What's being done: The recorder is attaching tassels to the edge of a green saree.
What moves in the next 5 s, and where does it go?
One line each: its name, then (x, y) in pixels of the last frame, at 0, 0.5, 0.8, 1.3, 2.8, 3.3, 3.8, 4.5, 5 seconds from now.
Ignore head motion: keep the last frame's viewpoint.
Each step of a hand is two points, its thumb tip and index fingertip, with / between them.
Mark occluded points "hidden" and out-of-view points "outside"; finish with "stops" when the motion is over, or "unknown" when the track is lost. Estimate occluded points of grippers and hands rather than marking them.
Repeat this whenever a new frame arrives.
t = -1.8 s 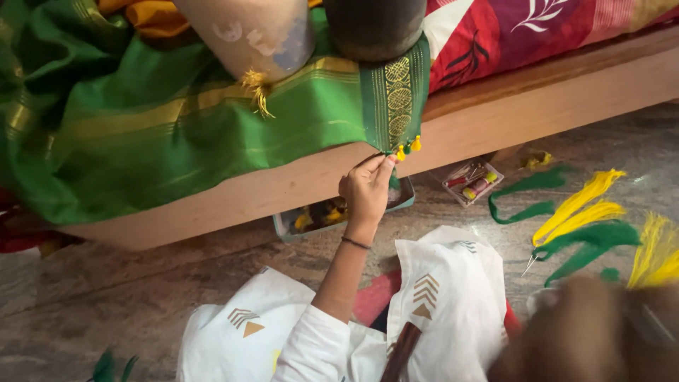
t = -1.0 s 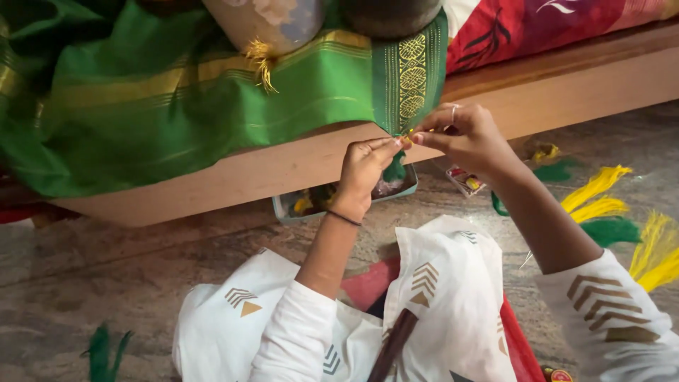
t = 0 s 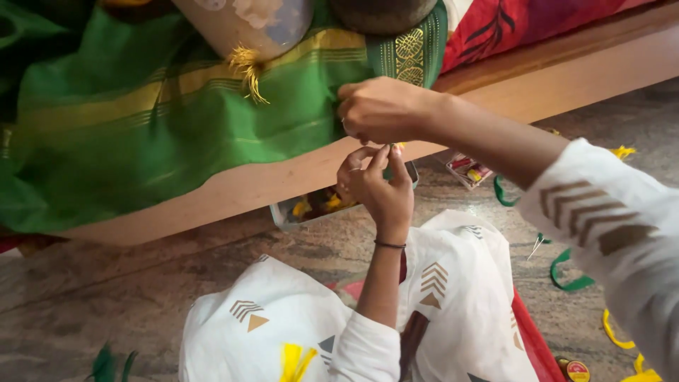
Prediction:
green thread bundle with needle: (390, 159) (391, 150) (394, 150) hidden hidden (395, 147) (397, 161) (402, 171) (403, 170)
right hand: (368, 135)/(377, 129) (410, 152)/(401, 141) (407, 154)/(403, 148) (378, 142)/(384, 136) (377, 141)/(380, 136) (404, 155)/(401, 148) (421, 152)/(403, 139) (422, 140)/(422, 130) (422, 152)/(415, 145)

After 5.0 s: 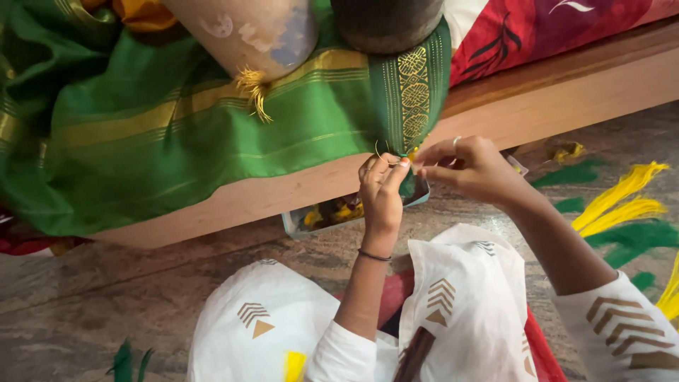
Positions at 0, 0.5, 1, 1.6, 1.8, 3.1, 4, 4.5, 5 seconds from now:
green thread bundle with needle: (407, 185) (411, 180) (422, 192) (409, 190) (408, 188) (407, 184) (405, 190) (410, 177) (410, 177)
left hand: (405, 163)/(405, 168) (404, 162)/(401, 167) (415, 185)/(414, 168) (403, 163)/(405, 163) (402, 169)/(399, 166) (404, 165)/(406, 162) (393, 155)/(391, 156) (385, 154)/(381, 157) (408, 136)/(413, 159)
right hand: (426, 167)/(420, 160) (417, 157)/(411, 158) (418, 158)/(418, 162) (417, 166)/(420, 164) (417, 166)/(416, 158) (419, 158)/(418, 152) (409, 166)/(411, 162) (427, 148)/(429, 147) (428, 141)/(428, 141)

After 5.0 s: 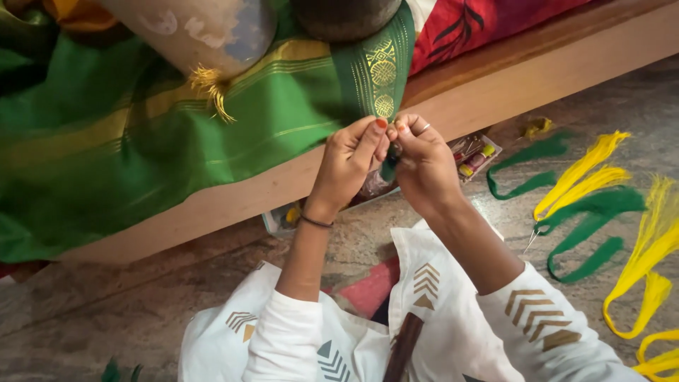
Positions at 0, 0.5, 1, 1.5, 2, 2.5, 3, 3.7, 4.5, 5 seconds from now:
green thread bundle with needle: (388, 168) (388, 168) (398, 172) (372, 160) (382, 166) (392, 172) (390, 167) (395, 185) (397, 183) (388, 190)
black-handled scissors: hidden outside outside (493, 270) (491, 236) (485, 229) (516, 200) (507, 161) (501, 158) (519, 277)
left hand: (379, 123)/(387, 146) (368, 146)/(380, 134) (387, 143)/(371, 156) (348, 158)/(356, 164) (362, 162)/(365, 171) (365, 156)/(369, 162) (381, 146)/(388, 151) (386, 165)/(401, 165) (388, 158)/(396, 159) (374, 172)/(385, 173)
right hand: (401, 126)/(401, 127) (413, 203)/(412, 199) outside (485, 302)/(498, 309) (489, 268)/(499, 277) (487, 263)/(506, 270) (527, 241)/(538, 241) (535, 207)/(543, 178) (527, 195)/(553, 172) (523, 312)/(510, 289)

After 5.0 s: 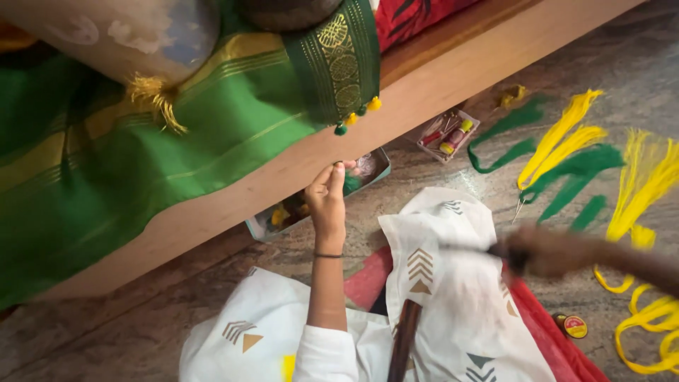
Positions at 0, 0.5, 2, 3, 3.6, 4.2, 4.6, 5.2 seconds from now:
green thread bundle with needle: (351, 181) (356, 206) (432, 281) (432, 281) (432, 281) (435, 275) (392, 256) outside
black-handled scissors: (493, 250) outside stops
left hand: (340, 165)/(351, 164) (338, 189)/(351, 184) (304, 131)/(322, 121) (350, 148)/(361, 140) (389, 142)/(391, 138) (303, 260)/(318, 246) (204, 369)/(211, 355) outside
right hand: (504, 283)/(490, 262) (382, 242)/(383, 210) (403, 96)/(373, 106) (393, 147)/(399, 115) (410, 134)/(411, 109) (461, 288)/(465, 266) (385, 277)/(391, 285) outside

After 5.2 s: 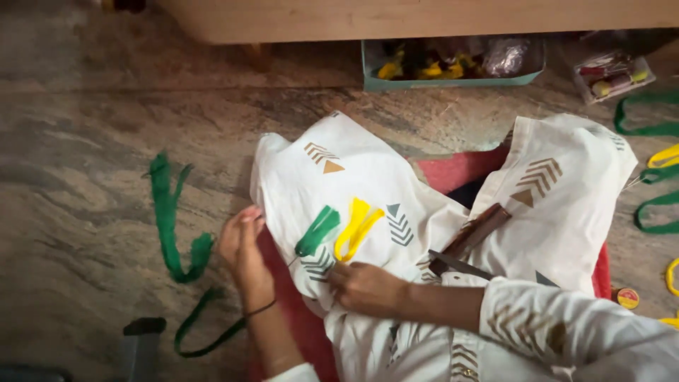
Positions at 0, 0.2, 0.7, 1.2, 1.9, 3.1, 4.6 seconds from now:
yellow thread bundle with needle: (356, 228) (354, 233) (522, 121) (533, 60) (526, 62) (525, 62) (546, 46)
left hand: (245, 215)/(250, 210) (315, 170)/(316, 163) outside outside outside outside outside
right hand: (348, 301)/(344, 293) (365, 282)/(359, 277) (530, 91)/(527, 83) (580, 3)/outside (579, 1)/outside outside outside

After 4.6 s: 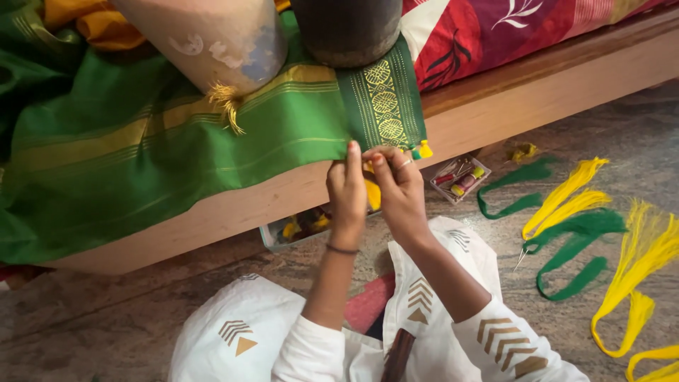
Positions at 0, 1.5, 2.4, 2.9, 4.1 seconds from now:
yellow thread bundle with needle: (371, 193) (389, 121) (368, 171) (373, 169) (366, 176)
dark brown comb: (398, 354) (398, 354) (398, 354) (398, 354) (399, 177)
left hand: (353, 147)/(365, 160) (378, 160)/(385, 152) (365, 165)/(354, 175) (358, 174)/(363, 157) (365, 157)/(372, 156)
right hand: (376, 160)/(367, 158) (418, 49)/(416, 46) (377, 189)/(374, 186) (373, 175)/(363, 176) (426, 188)/(407, 172)

